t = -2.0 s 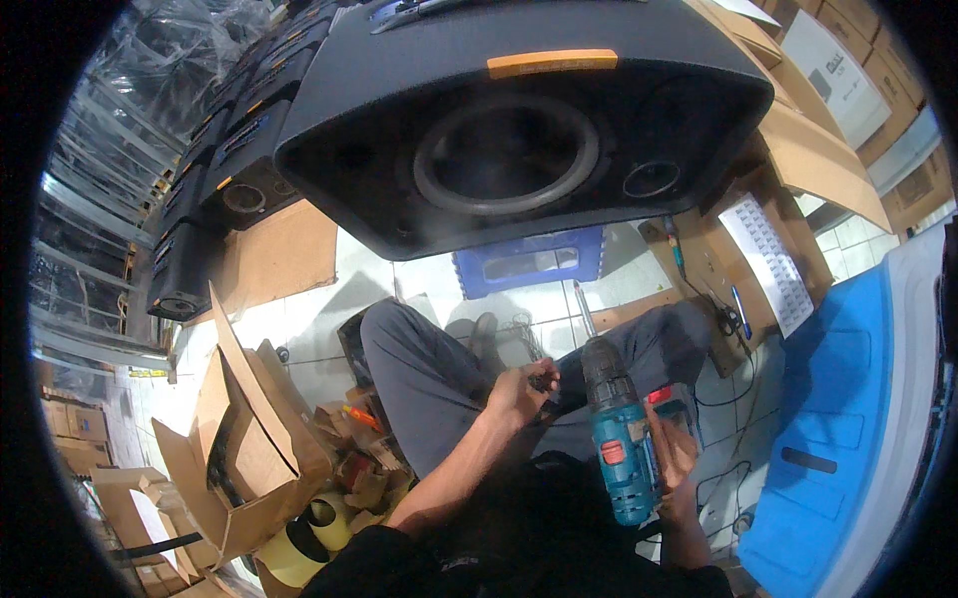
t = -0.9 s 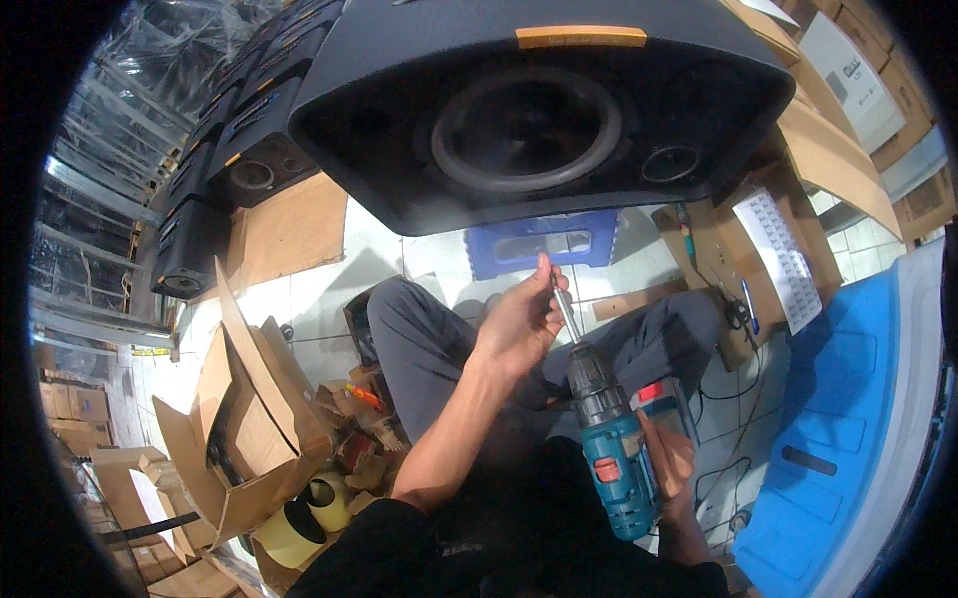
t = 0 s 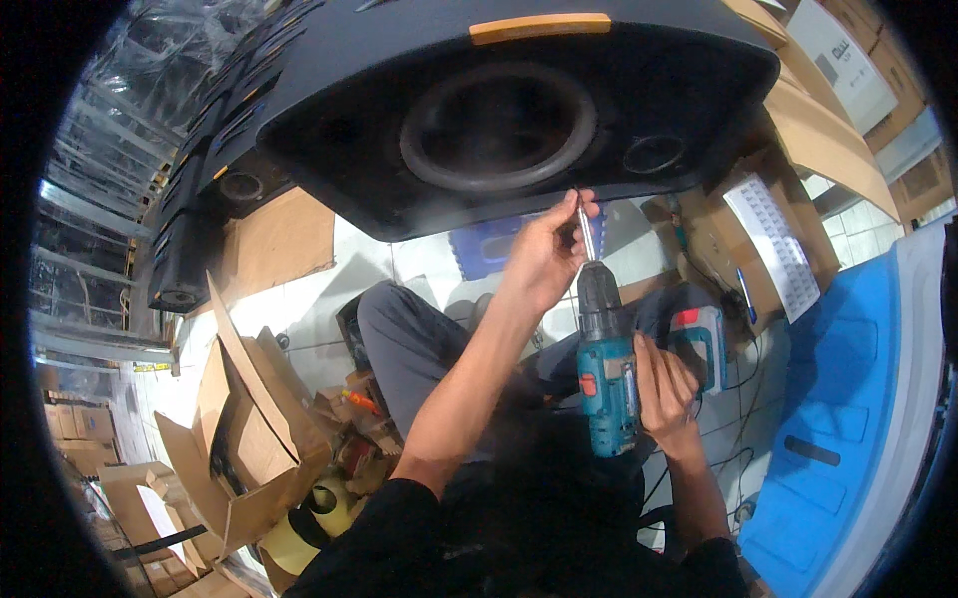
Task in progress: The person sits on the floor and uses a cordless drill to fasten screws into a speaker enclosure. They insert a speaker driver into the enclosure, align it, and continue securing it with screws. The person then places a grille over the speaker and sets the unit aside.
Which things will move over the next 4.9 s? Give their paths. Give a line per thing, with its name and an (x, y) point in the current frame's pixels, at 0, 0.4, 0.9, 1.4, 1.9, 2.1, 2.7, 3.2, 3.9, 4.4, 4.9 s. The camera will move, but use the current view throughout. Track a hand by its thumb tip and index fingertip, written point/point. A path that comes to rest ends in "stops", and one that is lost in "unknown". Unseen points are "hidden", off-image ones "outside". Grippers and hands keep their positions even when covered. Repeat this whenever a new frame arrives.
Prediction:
teal cordless drill: (608, 363) (602, 346) (602, 340) (604, 338) (606, 336) (607, 335) (602, 325) (600, 323) (584, 429) (566, 429) (575, 426)
left hand: (569, 194)/(587, 200) (565, 179)/(582, 183) (564, 176)/(584, 183) (538, 200)/(537, 229) (540, 204)/(539, 225) (541, 205)/(540, 223) (540, 206)/(540, 226) (540, 203)/(544, 224) (489, 299)/(501, 292) (485, 309)/(499, 306) (482, 293)/(503, 297)
right hand: (641, 361)/(641, 335) (634, 345)/(635, 316) (631, 341)/(635, 310) (624, 346)/(635, 312) (625, 345)/(637, 309) (624, 344)/(637, 308) (625, 334)/(634, 297) (629, 329)/(636, 295) (599, 442)/(609, 403) (584, 448)/(591, 408) (587, 443)/(593, 404)

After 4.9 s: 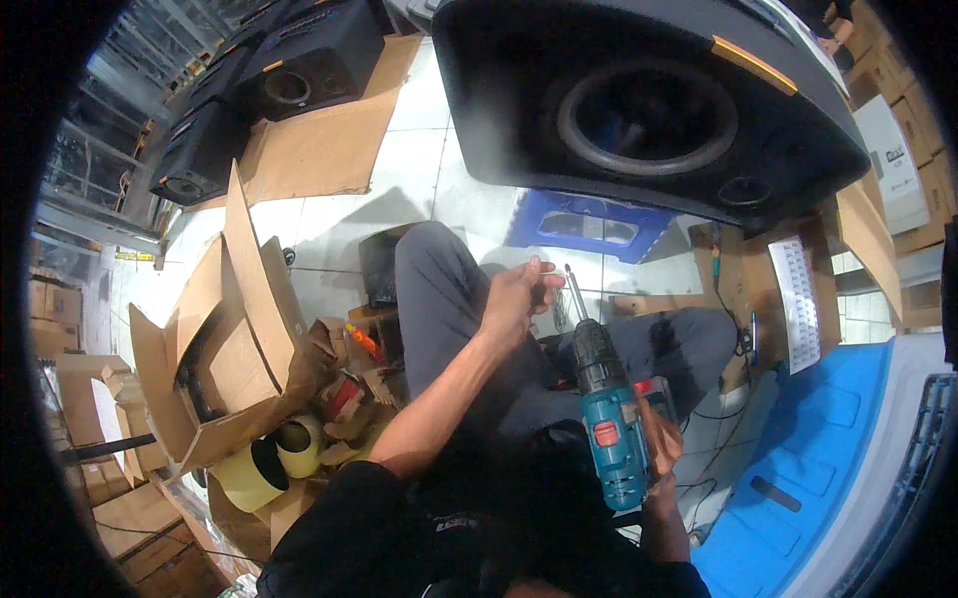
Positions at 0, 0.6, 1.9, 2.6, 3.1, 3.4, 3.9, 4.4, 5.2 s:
teal cordless drill: (611, 413) (611, 414) (602, 425) (567, 346) (571, 331) (570, 329) (573, 327) (574, 324) (572, 340)
left hand: (536, 262)/(551, 271) (540, 267)/(546, 277) (522, 259)/(531, 274) (558, 175)/(579, 182) (563, 160)/(584, 168) (562, 170)/(579, 192) (546, 176)/(543, 200) (546, 183)/(551, 195) (535, 215)/(539, 232)
right hand: (617, 432)/(634, 395) (610, 431)/(633, 393) (601, 437)/(615, 399) (595, 349)/(603, 324) (593, 337)/(607, 310) (589, 336)/(605, 306) (588, 333)/(606, 304) (589, 331)/(607, 303) (596, 346)/(609, 317)

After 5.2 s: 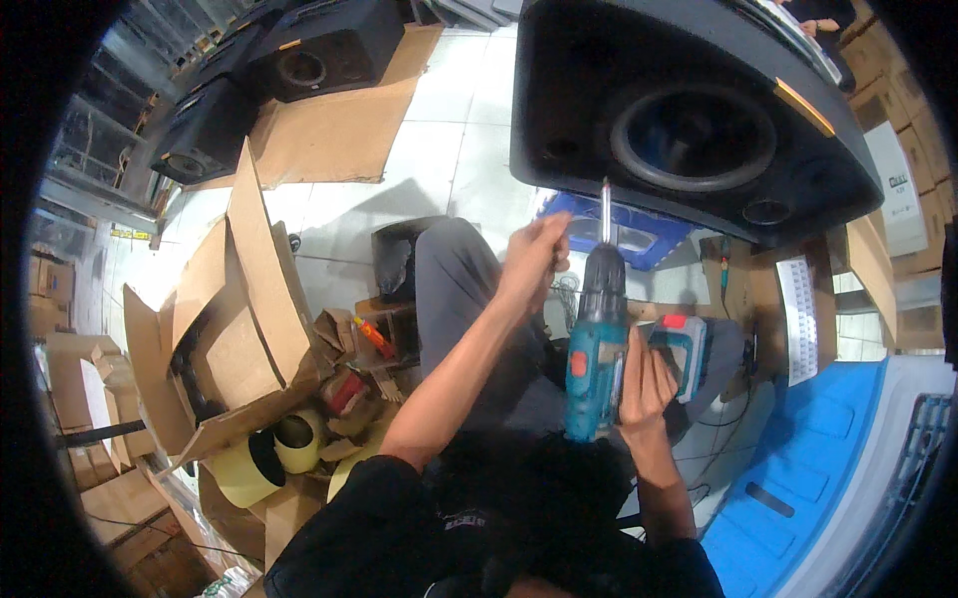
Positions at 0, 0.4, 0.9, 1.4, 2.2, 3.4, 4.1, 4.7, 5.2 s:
teal cordless drill: (599, 345) (595, 399) (589, 418) (598, 416) (605, 368) (597, 327) (602, 302) (592, 381) (589, 404)
left hand: (565, 219)/(567, 236) (545, 267)/(559, 266) (540, 227)/(556, 248) (544, 226)/(558, 248) (587, 154)/(613, 169) (531, 136)/(518, 134) (533, 133)/(515, 116) (516, 238)/(527, 236) (542, 253)/(554, 251)
right hand: (622, 352)/(637, 325) (601, 415)/(618, 386) (592, 426)/(616, 392) (587, 427)/(621, 389) (577, 378)/(635, 343) (571, 353)/(630, 314) (568, 332)/(623, 294) (574, 389)/(629, 354) (571, 420)/(610, 386)

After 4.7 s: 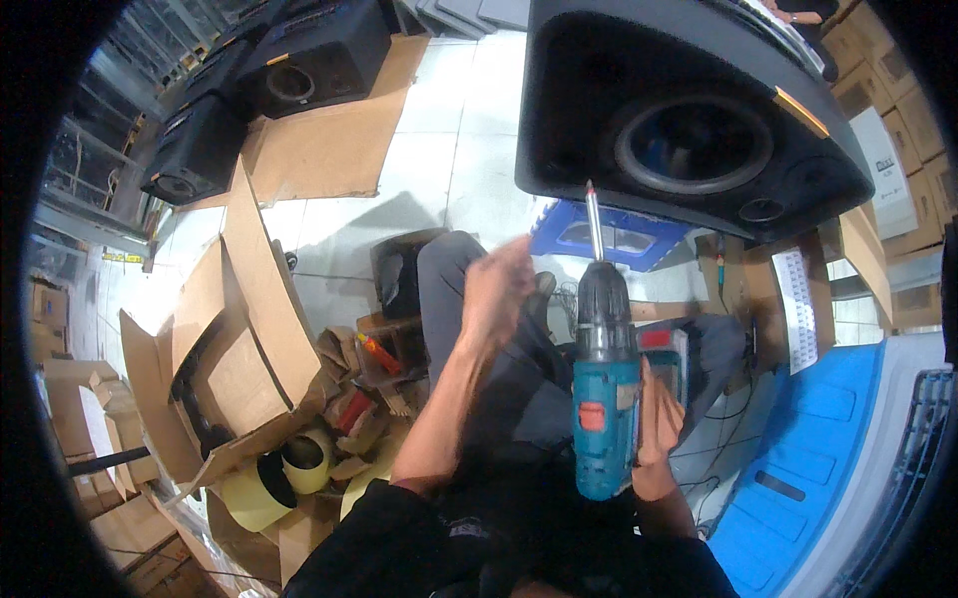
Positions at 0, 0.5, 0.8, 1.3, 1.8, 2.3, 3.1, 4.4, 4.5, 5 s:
teal cordless drill: (606, 384) (602, 406) (598, 415) (601, 413) (604, 408) (604, 409) (612, 414) (675, 326) (674, 324) (681, 315)
left hand: (520, 248)/(530, 245) (546, 261)/(556, 258) (537, 245)/(545, 242) (549, 238)/(557, 235) (547, 249)/(556, 243) (550, 245)/(562, 250) (557, 227)/(575, 251) (661, 89)/(686, 104) (658, 86)/(687, 106) (545, 103)/(502, 95)
right hand: (589, 394)/(640, 355) (585, 423)/(621, 388) (588, 427)/(614, 397) (588, 430)/(606, 405) (584, 426)/(603, 397) (582, 428)/(605, 395) (583, 433)/(611, 393) (646, 333)/(692, 305) (644, 336)/(685, 309) (630, 338)/(658, 340)

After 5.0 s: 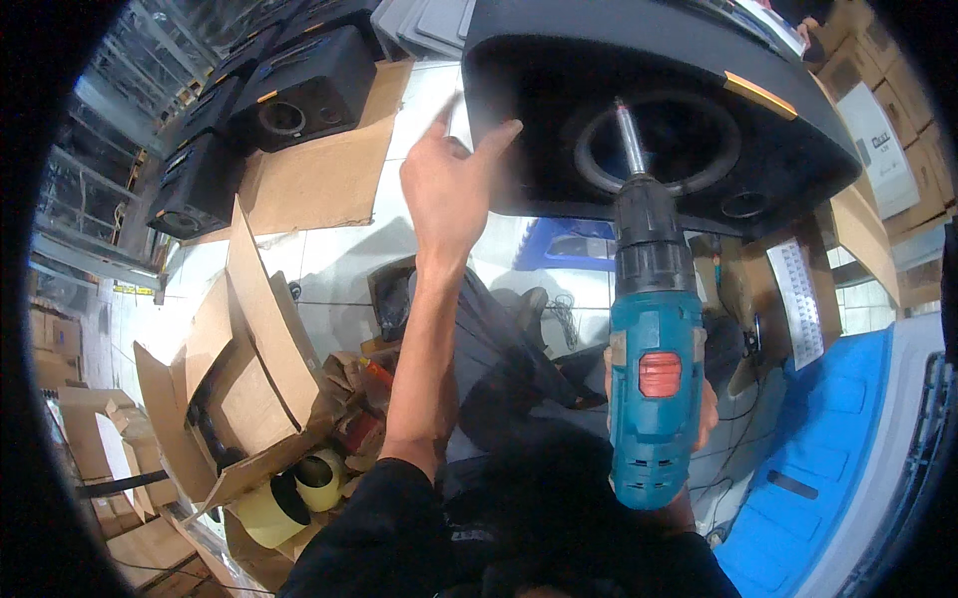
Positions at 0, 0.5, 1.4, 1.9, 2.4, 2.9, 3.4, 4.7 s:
teal cordless drill: (656, 326) (652, 321) (629, 307) (629, 433) (723, 444) (735, 473) (744, 459) hidden
left hand: (501, 129)/(464, 123) (495, 138)/(481, 135) (495, 138)/(479, 141) (491, 150)/(472, 133) (569, 212)/(572, 211) (542, 314)/(548, 315) (539, 325)/(543, 323) (414, 356)/(417, 357)
right hand: (604, 352)/(634, 352) (623, 350)/(688, 360) (609, 343)/(663, 294) (624, 441)/(655, 399) (697, 450)/(716, 431) (707, 486)/(726, 477) (719, 460)/(724, 457) (727, 488)/(732, 491)

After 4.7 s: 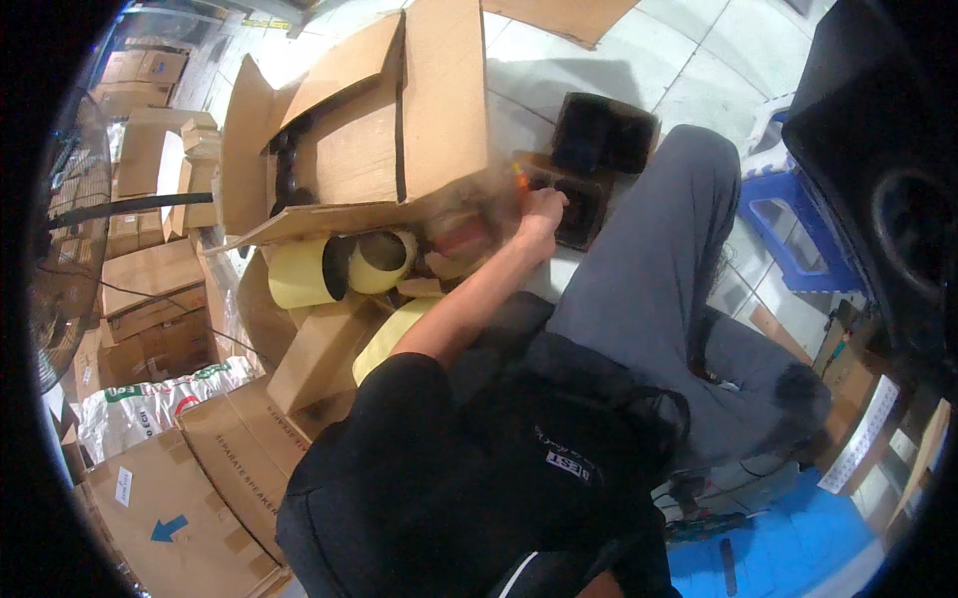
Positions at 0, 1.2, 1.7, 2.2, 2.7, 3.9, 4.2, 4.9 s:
right hand: (689, 520)/(688, 524) (879, 367)/(888, 367) unknown

